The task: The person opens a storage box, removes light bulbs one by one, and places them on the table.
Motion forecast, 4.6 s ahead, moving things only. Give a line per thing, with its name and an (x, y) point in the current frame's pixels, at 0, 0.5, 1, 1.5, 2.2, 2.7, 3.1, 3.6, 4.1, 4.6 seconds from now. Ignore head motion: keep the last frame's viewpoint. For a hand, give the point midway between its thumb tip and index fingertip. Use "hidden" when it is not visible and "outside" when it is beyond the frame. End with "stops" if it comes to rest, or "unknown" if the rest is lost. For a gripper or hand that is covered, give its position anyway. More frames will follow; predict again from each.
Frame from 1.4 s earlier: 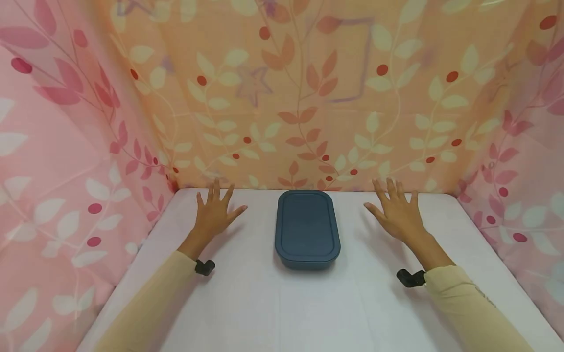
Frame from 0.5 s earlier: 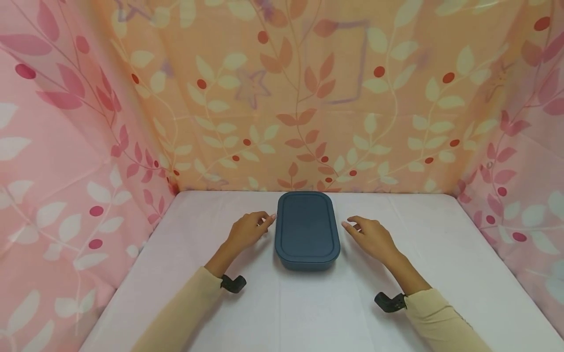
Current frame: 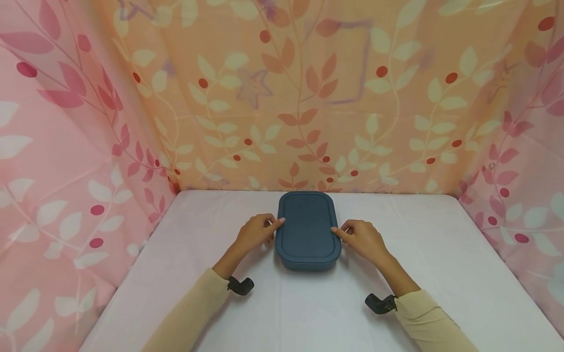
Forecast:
dark blue box lid: (308, 226) (308, 227) (308, 227) (308, 227) (308, 227) (308, 225) (303, 223) (290, 222) (270, 225) (255, 229)
left hand: (279, 227) (280, 232) (280, 231) (280, 230) (280, 230) (279, 228) (275, 227) (261, 228) (243, 230) (228, 233)
right hand: (337, 234) (335, 235) (335, 235) (336, 235) (336, 235) (336, 232) (331, 230) (317, 229) (298, 234) (282, 239)

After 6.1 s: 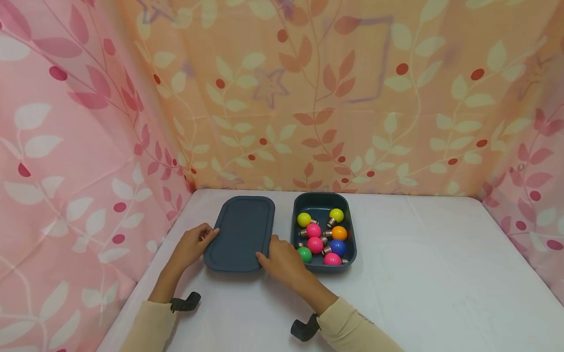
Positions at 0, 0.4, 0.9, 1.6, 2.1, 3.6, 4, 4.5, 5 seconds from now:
dark blue box lid: (241, 233) (241, 238) (241, 242) stops
left hand: (214, 236) (214, 238) (215, 242) (216, 247) (214, 248) (275, 220) (287, 216) (292, 218) (293, 220)
right hand: (263, 251) (263, 258) (264, 261) (264, 261) (262, 257) (316, 230) (321, 231) (320, 232) (317, 236)

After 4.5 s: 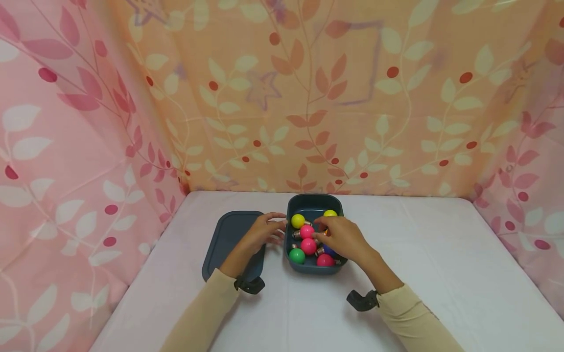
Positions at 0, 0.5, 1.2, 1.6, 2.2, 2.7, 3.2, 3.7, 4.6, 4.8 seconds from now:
pink light bulb: (308, 246) (308, 246) (307, 245) (306, 245) (306, 244) (306, 237) (313, 221) (334, 207) (352, 204) (353, 207)
right hand: (313, 233) (311, 238) (308, 247) (307, 248) (305, 249) (305, 241) (312, 223) (334, 206) (355, 201) (356, 204)

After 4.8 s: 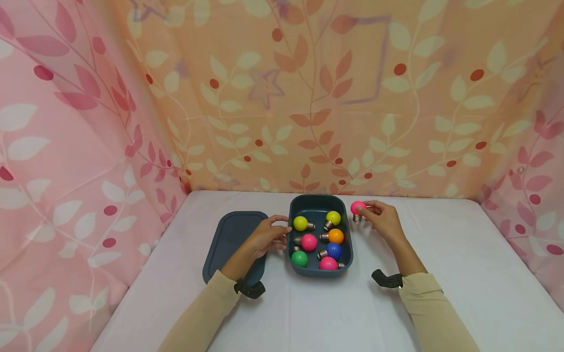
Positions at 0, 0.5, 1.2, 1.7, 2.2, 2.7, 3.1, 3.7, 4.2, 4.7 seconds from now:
right hand: (361, 206) (364, 210) (364, 212) (364, 212) (365, 210) (367, 199) (355, 196) (328, 215) (308, 237) (298, 253)

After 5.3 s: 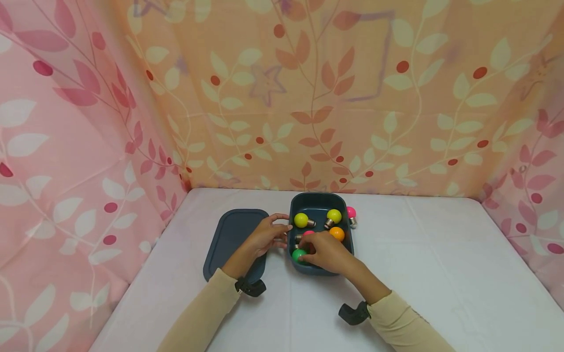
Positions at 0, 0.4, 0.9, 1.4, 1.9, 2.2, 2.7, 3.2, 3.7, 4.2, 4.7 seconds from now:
green light bulb: (299, 255) (299, 255) (299, 254) (303, 251) (312, 237) (320, 227) (335, 212) (360, 209) (368, 214) (367, 218) (366, 220)
right hand: (298, 256) (297, 258) (297, 257) (300, 252) (310, 238) (320, 229) (337, 213) (361, 208) (370, 214) (370, 217) (367, 219)

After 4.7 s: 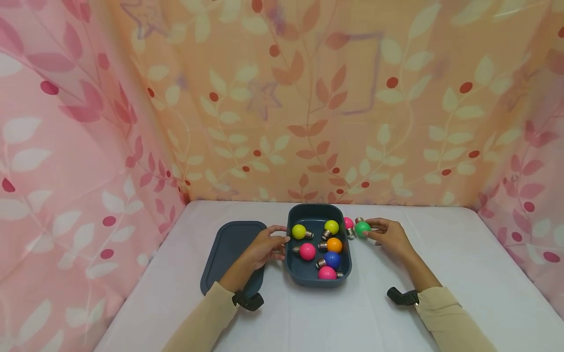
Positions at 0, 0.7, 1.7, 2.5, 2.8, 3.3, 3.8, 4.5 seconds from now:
right hand: (365, 228) (365, 229) (371, 217) (355, 221) (344, 229) (331, 245) (322, 266) (322, 274)

